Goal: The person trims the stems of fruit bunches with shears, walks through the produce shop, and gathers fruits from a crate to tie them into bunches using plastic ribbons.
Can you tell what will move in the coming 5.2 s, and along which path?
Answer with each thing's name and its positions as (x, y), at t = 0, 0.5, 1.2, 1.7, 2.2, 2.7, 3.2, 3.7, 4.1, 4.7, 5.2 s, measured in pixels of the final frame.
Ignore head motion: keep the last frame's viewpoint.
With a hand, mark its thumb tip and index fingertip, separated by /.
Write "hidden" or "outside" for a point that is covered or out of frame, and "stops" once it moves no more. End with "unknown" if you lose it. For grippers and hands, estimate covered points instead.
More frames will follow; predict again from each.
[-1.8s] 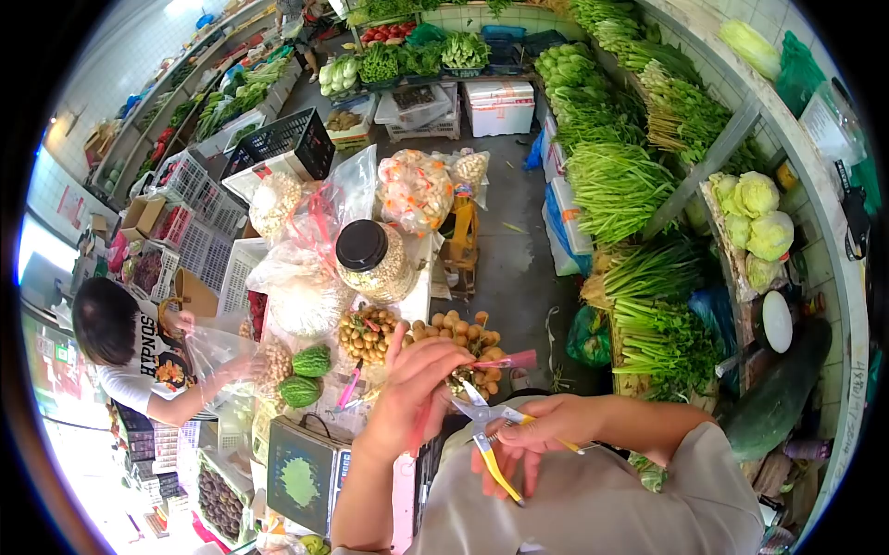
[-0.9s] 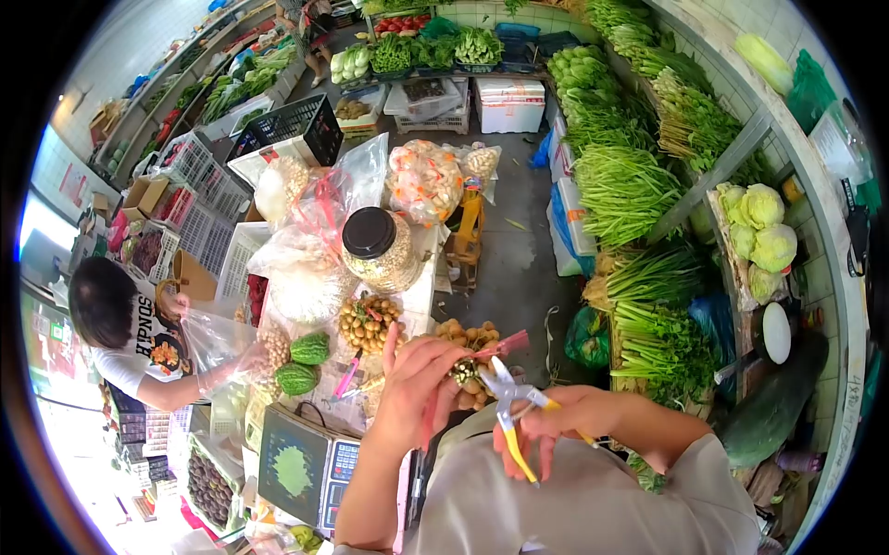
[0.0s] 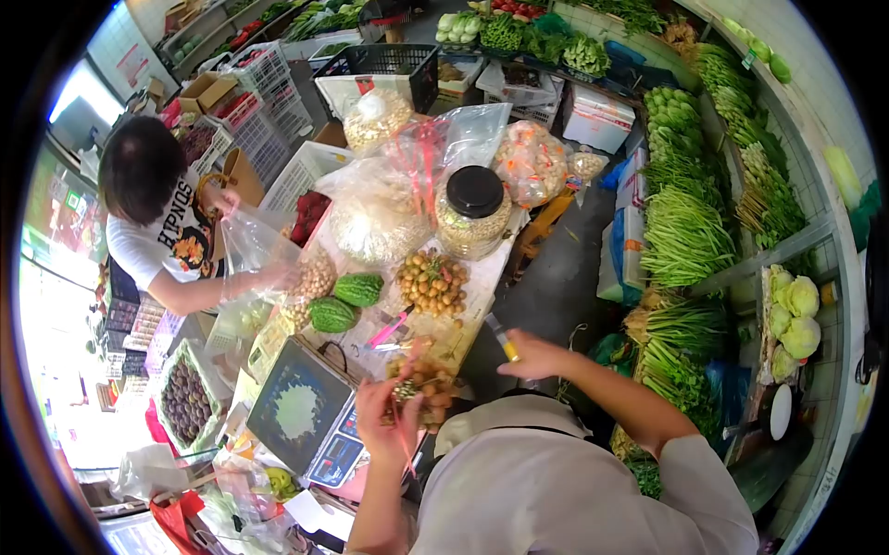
yellow-handled shears: (506, 341) (381, 344) (381, 344) hidden hidden hidden hidden hidden hidden hidden hidden
longan bunch with long pink ribbon: (421, 388) (336, 394) (350, 366) (421, 331) (447, 287) (589, 243) (646, 134) (607, 94) (566, 69) (486, 23) (396, 5)
tied longan bunch: (432, 283) (432, 283) (435, 274) (519, 320) (535, 306) (600, 280) (678, 209) (679, 140) (627, 85) (504, 20) (423, 8)
left hand: (420, 398)/(401, 383) (322, 403)/(306, 398) (351, 380)/(327, 373) (413, 330)/(390, 321) (455, 296)/(438, 279) (585, 253)/(580, 232) (638, 126)/(624, 117) (603, 92)/(594, 84) (566, 70)/(555, 66) (490, 24)/(481, 23) (402, 5)/(394, 6)
right hand: (499, 368)/(509, 340) (411, 318)/(425, 300) (444, 270)/(453, 257) (527, 313)/(534, 298) (548, 302)/(557, 288) (620, 268)/(626, 259) (694, 191)/(696, 192) (694, 123)/(695, 128) (638, 67)/(638, 70) (506, 4)/(507, 4) outside

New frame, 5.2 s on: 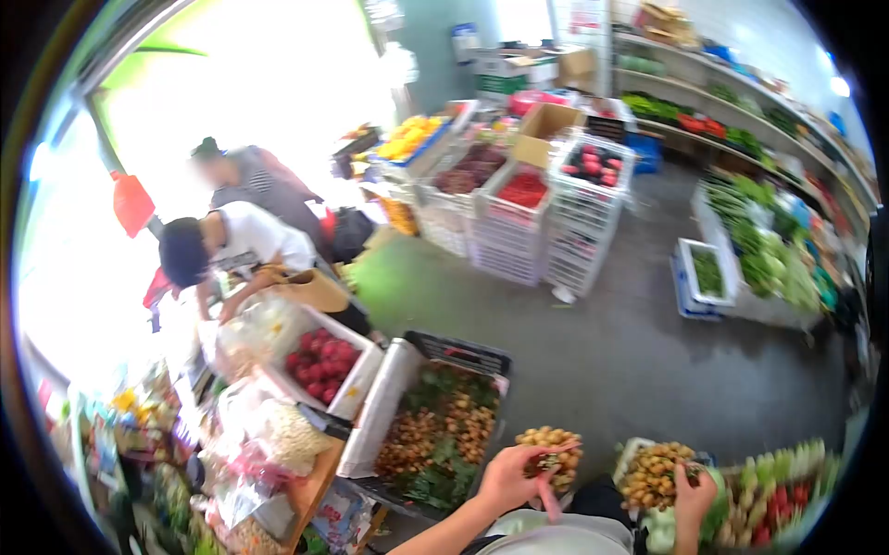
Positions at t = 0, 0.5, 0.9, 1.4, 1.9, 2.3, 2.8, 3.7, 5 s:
longan bunch with long pink ribbon: (550, 455) (536, 294) (473, 253) (415, 269) (386, 264) hidden hidden hidden hidden
tied longan bunch: (656, 475) (614, 295) (521, 232) (426, 195) (370, 170) (343, 161) (313, 163) (294, 165) (263, 169)
left hand: (554, 468)/(546, 450) (547, 300)/(535, 291) (483, 255)/(471, 253) (422, 270)/(411, 273) (381, 261)/(384, 263) (327, 216)/(330, 218) (308, 200)/(311, 202) (275, 196)/(277, 198) (272, 187)/(274, 189)
right hand: (684, 467)/(686, 480) (619, 269)/(625, 267) (521, 205)/(523, 203) (421, 173)/(426, 174) (360, 151)/(365, 152) (332, 145)/(336, 146) (305, 150)/(309, 150) (286, 154)/(288, 155) (259, 163)/(258, 164)

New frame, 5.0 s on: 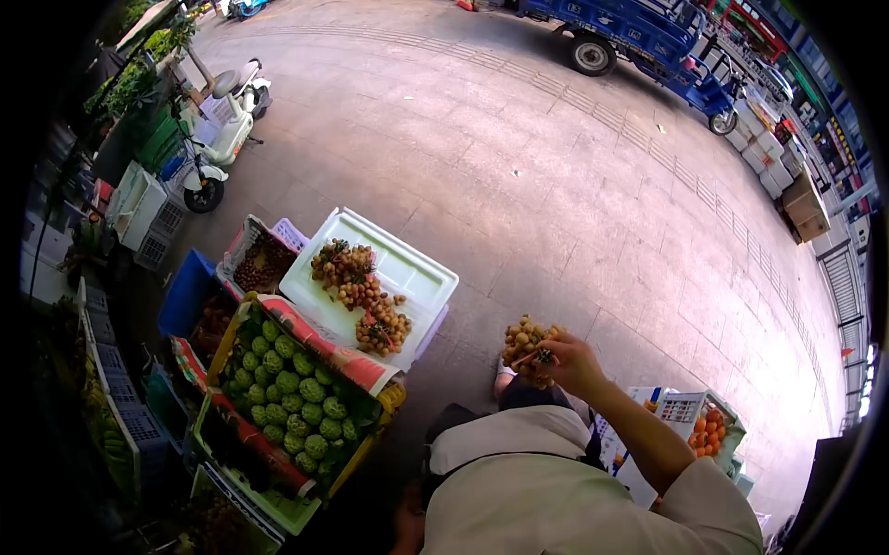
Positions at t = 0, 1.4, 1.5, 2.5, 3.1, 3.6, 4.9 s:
longan bunch with long pink ribbon: hidden (443, 276) (443, 267) (438, 259) (429, 254) (384, 240) (377, 280)
tied longan bunch: (531, 348) (402, 289) (401, 290) (401, 290) (401, 290) (401, 290) hidden
longan bunch with dark stems: (339, 265) (339, 265) (339, 265) (339, 265) (331, 266) (307, 287) (304, 285)
left hand: (412, 495)/(419, 490) (459, 266)/(461, 280) (459, 254)/(461, 269) (454, 244)/(455, 257) (446, 237)/(444, 251) (396, 225)/(392, 242) (376, 290)/(380, 299)
right hand: (539, 363)/(540, 346) (378, 265)/(363, 282) (370, 260)/(356, 278) (322, 306)/(315, 310) (330, 248)/(323, 263) (299, 293)/(297, 292) (367, 279)/(361, 283)

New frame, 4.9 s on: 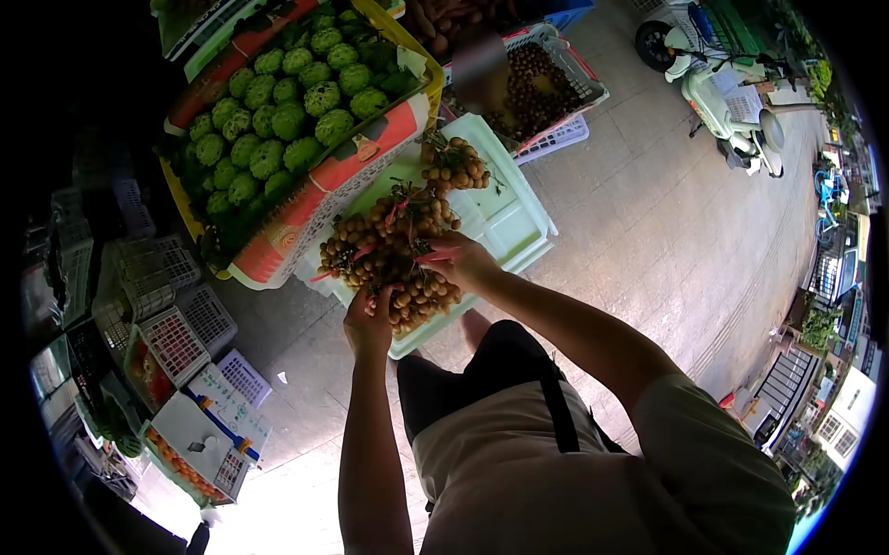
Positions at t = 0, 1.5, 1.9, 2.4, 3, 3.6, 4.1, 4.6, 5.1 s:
left hand: (388, 288)/(380, 284) (187, 375)/(184, 372) (98, 225)/(104, 224) (66, 136)/(67, 125) unknown
right hand: (422, 265)/(423, 252) (165, 262)/(169, 254) (92, 171)/(100, 164) (115, 88)/(125, 81) unknown

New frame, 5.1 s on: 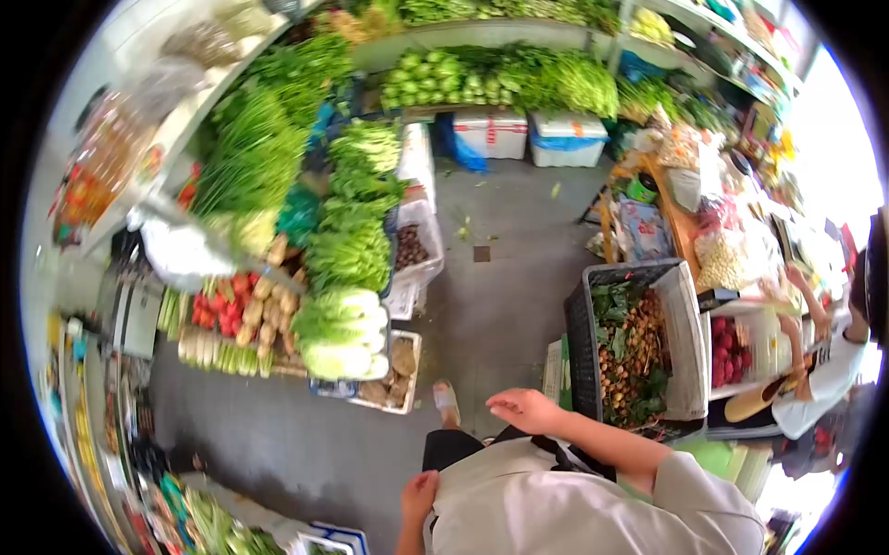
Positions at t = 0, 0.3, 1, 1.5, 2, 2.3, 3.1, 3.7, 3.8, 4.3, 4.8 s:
left hand: (436, 475)/(430, 474) (417, 301)/(417, 301) (435, 205)/(437, 215) (575, 84)/(573, 88) (654, 99)/(652, 101) (686, 126)/(685, 128) (741, 151)/(740, 152) (794, 208)/(792, 213) (804, 213)/(802, 220) stops
right hand: (495, 411)/(491, 402) (496, 318)/(495, 314) (552, 113)/(552, 113) (631, 79)/(631, 81) (699, 98)/(700, 105) (731, 147)/(731, 156) (774, 221)/(773, 228) (784, 217)/(781, 225) (777, 216)/(774, 223) (759, 179)/(752, 178) (813, 234)/(813, 242)

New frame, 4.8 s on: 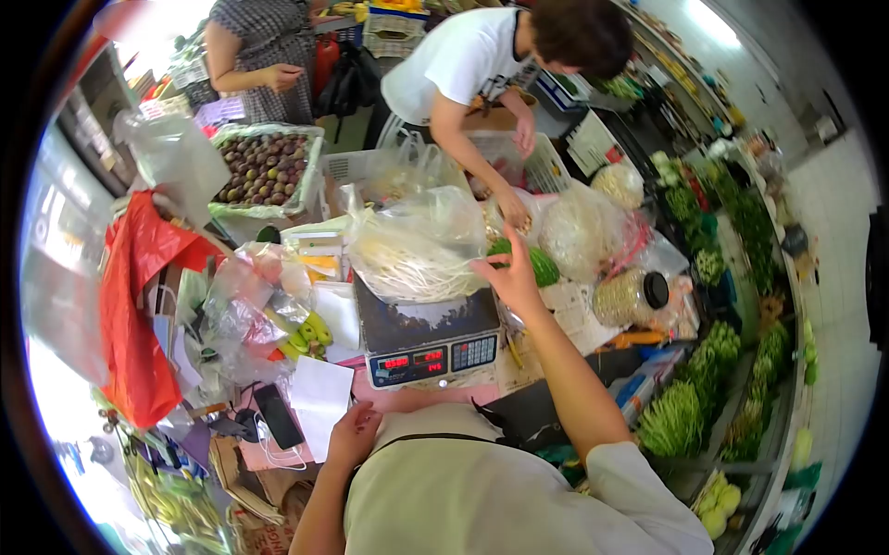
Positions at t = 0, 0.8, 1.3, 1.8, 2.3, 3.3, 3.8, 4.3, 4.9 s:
clear bag of bean sprouts: (417, 250) (410, 279) (347, 177) (266, 173) (276, 171) hidden hidden hidden hidden
left hand: (378, 417)/(370, 405) (461, 337)/(432, 297) (322, 195)/(319, 182) (259, 168)/(262, 178) (282, 175)/(265, 185) (518, 420)/(514, 418) (635, 417)/(630, 414) (714, 369)/(710, 369) (697, 302)/(691, 300)
right hand: (476, 264)/(506, 226) (422, 340)/(432, 341) (445, 298)/(432, 303) (461, 304)/(451, 312) (443, 314)/(434, 317) (534, 491)/(532, 495) (603, 447)/(597, 449) (650, 431)/(645, 434) (692, 324)/(689, 328)

